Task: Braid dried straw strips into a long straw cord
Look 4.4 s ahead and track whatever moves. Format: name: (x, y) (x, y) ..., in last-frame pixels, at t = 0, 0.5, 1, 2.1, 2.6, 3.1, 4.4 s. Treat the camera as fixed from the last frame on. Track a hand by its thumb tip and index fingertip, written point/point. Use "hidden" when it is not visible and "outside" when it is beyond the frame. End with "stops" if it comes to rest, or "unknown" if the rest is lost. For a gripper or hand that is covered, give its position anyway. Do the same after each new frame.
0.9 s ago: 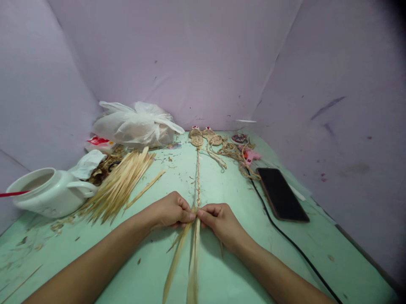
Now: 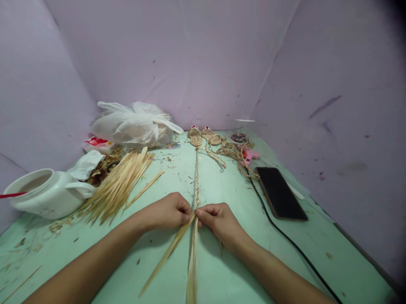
single dried straw strip: (167, 253) (178, 261) (223, 258) (224, 260) (220, 287) (214, 261) hidden
left hand: (185, 220)/(181, 224) (196, 220)/(190, 225) (203, 219)/(200, 219) (194, 219)/(192, 224) (194, 223)/(194, 225) (200, 221)/(197, 224) unknown
right hand: (195, 211)/(199, 225) (195, 210)/(198, 224) (198, 207)/(197, 225) (202, 214)/(201, 225) (200, 233)/(201, 243) (209, 203)/(211, 209) (196, 215)/(199, 222)

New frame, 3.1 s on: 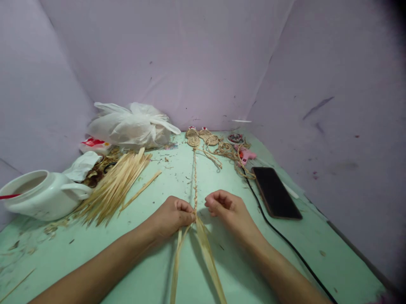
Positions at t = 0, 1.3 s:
right hand: (204, 203)/(207, 209) (192, 215)/(195, 221)

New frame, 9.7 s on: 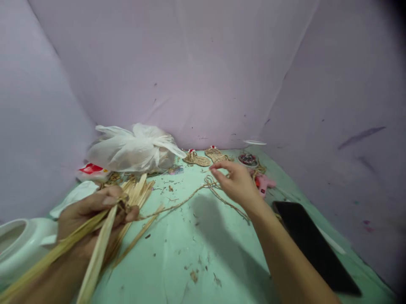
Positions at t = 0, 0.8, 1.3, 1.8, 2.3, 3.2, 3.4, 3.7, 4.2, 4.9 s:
braided straw cord with loose ends: (159, 212) (193, 185) (188, 166) (193, 170) (198, 180) (194, 190) (193, 193) (194, 187) (196, 177) (201, 186)
left hand: (114, 202)/(107, 202) (191, 188)/(189, 193) (185, 163)/(181, 169) (185, 174)/(185, 178) (190, 190)/(187, 193) (182, 186)/(180, 190) (185, 186)/(182, 191) (183, 183)/(181, 188) (182, 185)/(182, 189) (184, 193)/(183, 196)
right hand: (213, 173)/(208, 172) (196, 181)/(197, 176) (193, 185)/(187, 178) (200, 176)/(202, 180) (200, 176)/(201, 181) (199, 190)/(199, 189) (194, 195)/(195, 200) (197, 188)/(202, 192) (207, 176)/(206, 173) (206, 178)/(208, 180)

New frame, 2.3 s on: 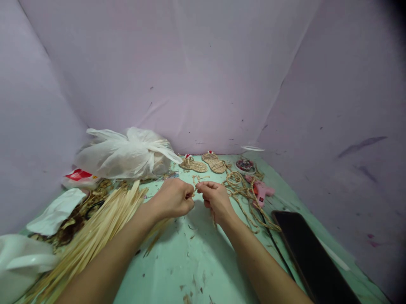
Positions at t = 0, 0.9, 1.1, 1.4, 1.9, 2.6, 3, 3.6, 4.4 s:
braided straw cord with loose ends: (195, 189) (190, 200) (190, 204) (190, 197) (193, 186) (198, 195) (189, 209) (193, 194) (193, 196)
left hand: (186, 200)/(182, 204) (178, 196)/(176, 200) (181, 195)/(178, 201) (179, 192)/(177, 197) (178, 194)/(177, 199) (180, 203)/(178, 207) (181, 200)/(181, 204) (188, 195)/(185, 200) (189, 196)/(187, 199)
right hand: (197, 184)/(198, 190) (195, 201)/(196, 199) (191, 206)/(191, 212) (193, 199)/(199, 202) (205, 185)/(203, 181) (203, 187)/(205, 189) (187, 218)/(191, 217) (193, 194)/(200, 200) (195, 198)/(196, 195)

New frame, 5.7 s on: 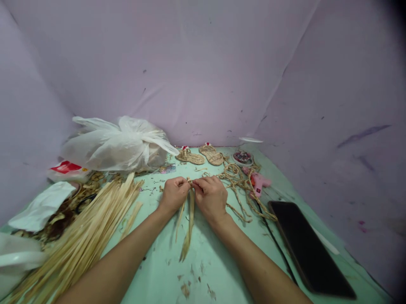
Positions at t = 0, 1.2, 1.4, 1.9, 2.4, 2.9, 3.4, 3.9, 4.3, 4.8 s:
braided straw cord with loose ends: (192, 184) (192, 185) (192, 184) (192, 185) (193, 182) (191, 184) (197, 187) (197, 177) (195, 171) (198, 174)
left hand: (187, 185)/(187, 191) (189, 188)/(189, 193) (189, 189)/(187, 195) (189, 189)/(188, 195) (187, 186)/(189, 190) (188, 186)/(189, 190) (194, 192)/(193, 194) (194, 182)/(194, 184) (193, 175)/(194, 176) (195, 177)/(193, 177)
right hand: (194, 184)/(191, 185) (196, 185)/(190, 178) (197, 184)/(191, 183) (195, 181)/(195, 183) (198, 179)/(198, 179) (196, 183)/(192, 182) (201, 184)/(201, 185) (202, 175)/(199, 174) (199, 166)/(197, 165) (198, 175)/(196, 173)

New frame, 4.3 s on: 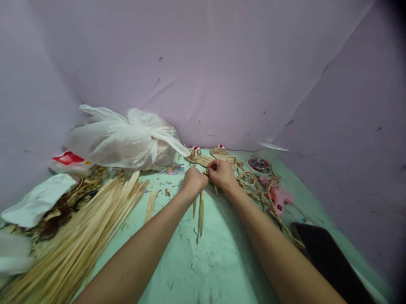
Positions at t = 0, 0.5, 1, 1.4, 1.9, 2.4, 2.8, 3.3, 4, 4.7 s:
braided straw cord with loose ends: (206, 175) (208, 179) (208, 179) (207, 179) (208, 178) (207, 178) (207, 178) (204, 189) (207, 180) (206, 179)
left hand: (203, 180)/(203, 180) (204, 183)/(202, 181) (201, 183)/(200, 183) (202, 183)/(201, 184) (201, 186)/(200, 189) (206, 184)/(199, 182) (207, 182)/(200, 180) (206, 181)/(199, 179) (206, 184)/(205, 186) (203, 185)/(203, 187)
right hand: (211, 170)/(208, 169) (208, 181)/(206, 177) (211, 188)/(211, 187) (215, 198)/(212, 199) (219, 193)/(217, 193) (226, 183)/(221, 177) (207, 193)/(205, 188) (203, 178)/(198, 171) (205, 183)/(204, 182) (207, 180)/(207, 185)

